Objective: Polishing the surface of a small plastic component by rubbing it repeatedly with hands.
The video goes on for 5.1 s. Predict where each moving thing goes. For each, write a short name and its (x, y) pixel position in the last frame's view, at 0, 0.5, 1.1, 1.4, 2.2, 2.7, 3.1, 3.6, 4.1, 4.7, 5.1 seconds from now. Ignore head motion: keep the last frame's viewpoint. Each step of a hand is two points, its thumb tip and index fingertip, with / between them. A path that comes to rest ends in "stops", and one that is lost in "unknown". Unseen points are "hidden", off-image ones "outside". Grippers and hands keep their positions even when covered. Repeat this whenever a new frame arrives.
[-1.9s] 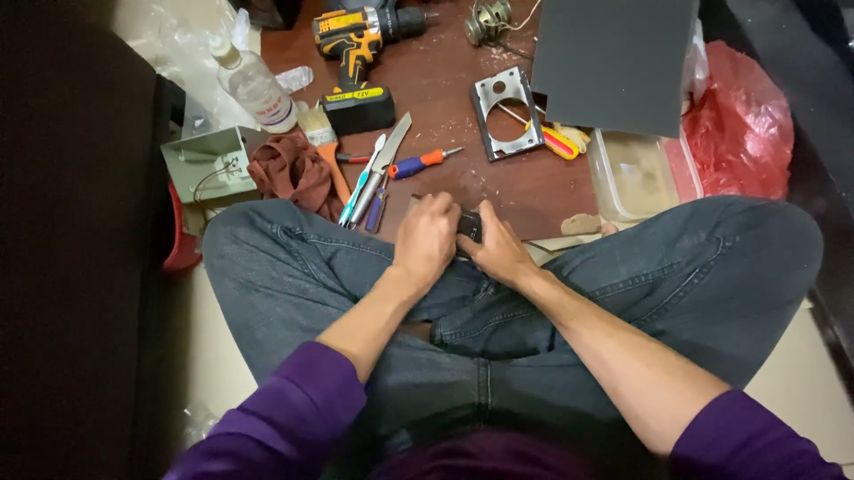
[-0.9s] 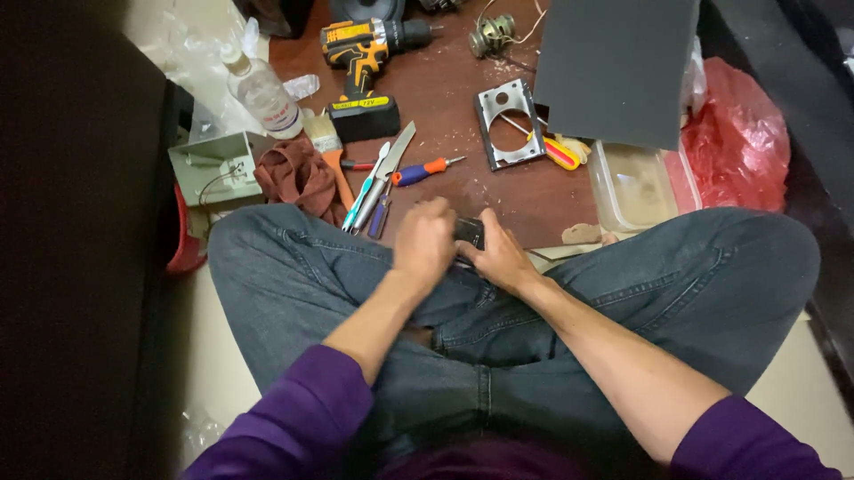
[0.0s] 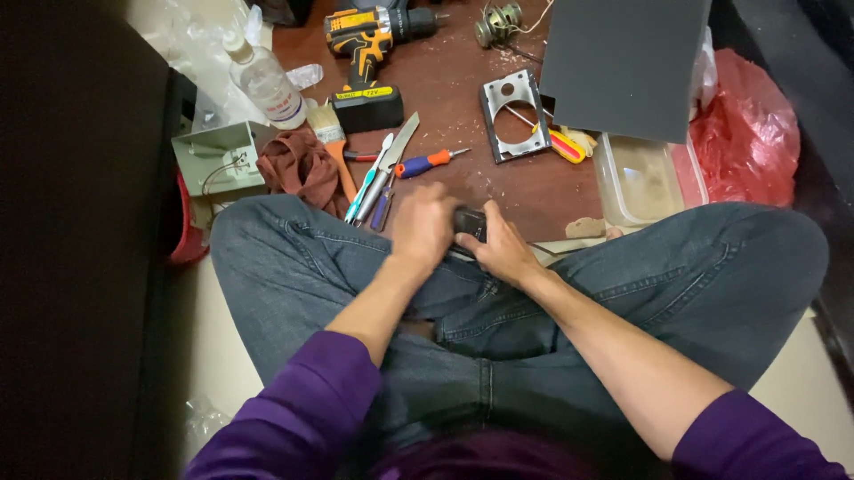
left hand: (449, 210)/(457, 212) (455, 221)/(466, 213) (436, 216)/(448, 213) (428, 209)/(438, 206) (423, 207)/(426, 208) (442, 216)/(447, 218) (429, 199)/(438, 200) (432, 193)/(431, 186) (439, 198)/(433, 194) (429, 190)/(420, 185) (436, 191)/(430, 181)

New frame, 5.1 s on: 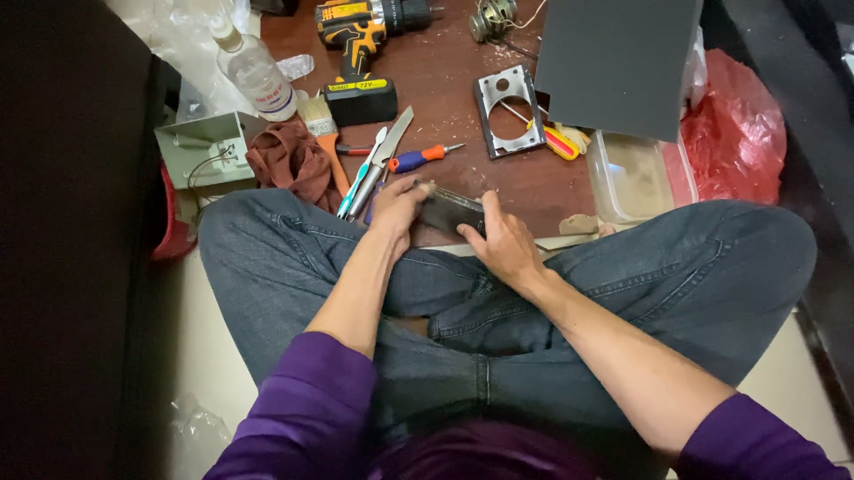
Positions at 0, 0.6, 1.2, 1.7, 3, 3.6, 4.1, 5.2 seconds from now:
small piece of sandpaper: (428, 188) (425, 186) (429, 185) (422, 185) (427, 186) (422, 181) hidden (469, 198)
left hand: (429, 186)/(423, 176) (427, 184)/(423, 175) (435, 185)/(422, 176) (424, 184)/(421, 179) (436, 184)/(427, 176) (416, 183)/(417, 178) (434, 185)/(419, 179) (463, 235)/(469, 199)

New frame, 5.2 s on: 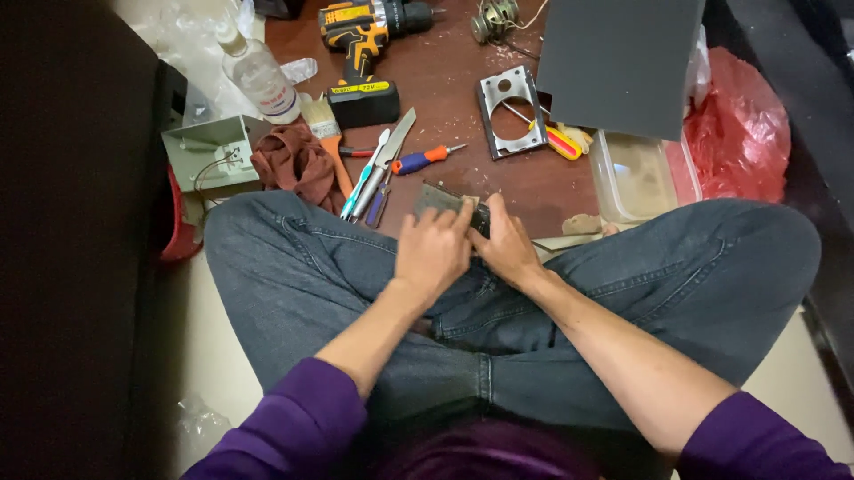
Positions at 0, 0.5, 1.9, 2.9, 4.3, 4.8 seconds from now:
black rectangular plastic panel: (450, 204) (447, 205) (471, 206) (489, 203) (503, 201) (503, 201)
small piece of sandpaper: (470, 201) (472, 203) hidden (497, 182) hidden (610, 167)
left hand: (464, 237)/(470, 202) (461, 240)/(469, 209) (452, 224)/(459, 211) (493, 197)/(484, 183) (460, 208)/(457, 205) (461, 207)/(458, 204)
right hand: (466, 232)/(483, 211) (465, 233)/(483, 209) (478, 216)/(497, 214) (512, 183)/(513, 176) (608, 179)/(616, 185) (606, 177)/(606, 183)

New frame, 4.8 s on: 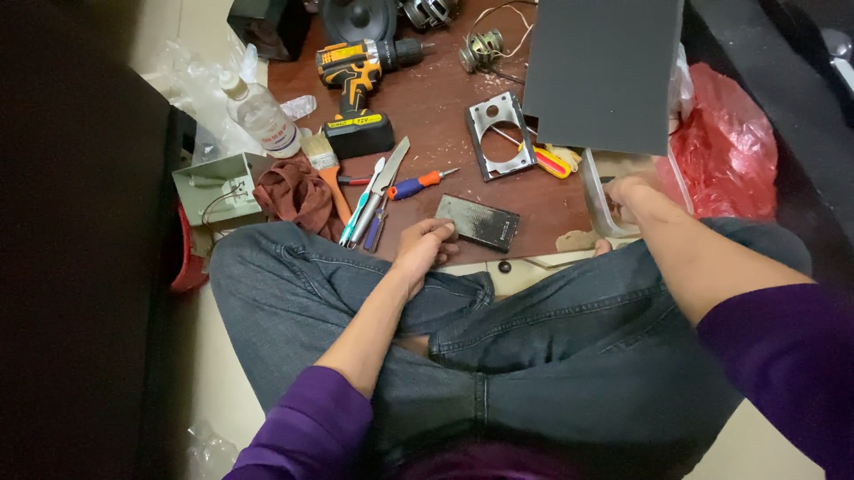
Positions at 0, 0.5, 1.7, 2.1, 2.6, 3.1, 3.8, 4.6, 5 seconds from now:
small piece of sandpaper: (607, 180) (637, 169) (642, 164) (634, 175) (637, 165) (641, 154) (648, 164) (656, 175) (660, 172)
left hand: (454, 227)/(452, 224) (458, 224)/(457, 221) (458, 224)/(458, 218) (466, 229)/(469, 223) (478, 230)/(481, 226) (492, 233)/(494, 230) (465, 237)/(467, 233) stops
right hand: (604, 190)/(605, 195) (647, 174)/(634, 172) (649, 168)/(639, 171) (641, 172)/(643, 171) (618, 188)/(619, 187) (654, 150)/(645, 157) (628, 178)/(626, 180) (666, 151)/(661, 164) (662, 149)/(658, 159)

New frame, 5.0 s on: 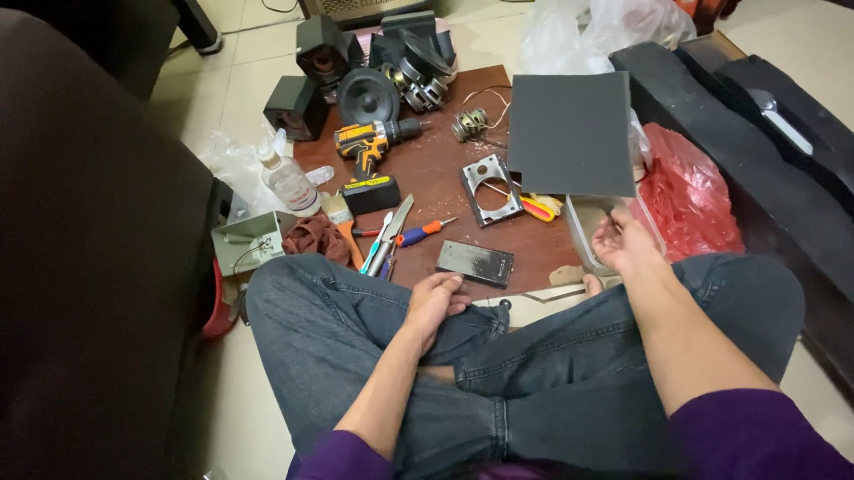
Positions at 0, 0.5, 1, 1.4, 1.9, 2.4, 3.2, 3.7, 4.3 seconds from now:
small piece of sandpaper: (617, 225) (472, 259) (449, 265) hidden hidden hidden hidden hidden hidden
left hand: (458, 279)/(460, 279) (467, 259)/(463, 256) (446, 273)/(440, 270) (464, 272)/(462, 266) (469, 275)/(467, 259) (471, 281)/(466, 277) (472, 299)/(472, 272) (476, 300)/(471, 277) (449, 289)/(443, 265)
right hand: (615, 207)/(614, 215) (475, 257)/(478, 251) (470, 288)/(488, 250) (471, 288)/(486, 251) (480, 283)/(491, 250) (477, 286)/(491, 254) (477, 284)/(486, 252) (480, 285)/(486, 253) (473, 290)/(483, 252)

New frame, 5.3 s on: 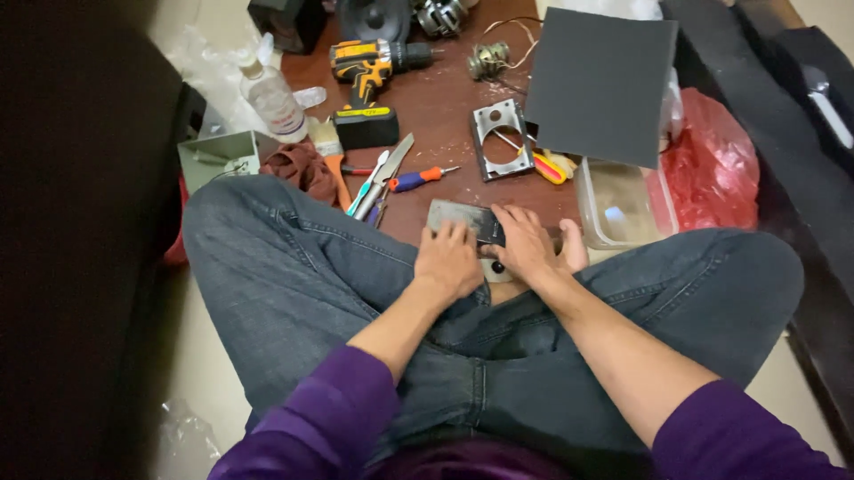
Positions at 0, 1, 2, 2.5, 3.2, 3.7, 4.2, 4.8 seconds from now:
left hand: (470, 262)/(467, 236) (458, 256)/(457, 239) (471, 268)/(467, 249) (478, 267)/(470, 248) (451, 238)/(445, 217) (457, 239)/(446, 211) (475, 262)/(475, 234) (466, 257)/(462, 235)
right hand: (484, 250)/(494, 207) (478, 254)/(493, 215) (477, 257)/(495, 221) (480, 251)/(500, 228) (470, 258)/(498, 235) (476, 258)/(503, 232) (488, 250)/(504, 228) (479, 254)/(497, 222)

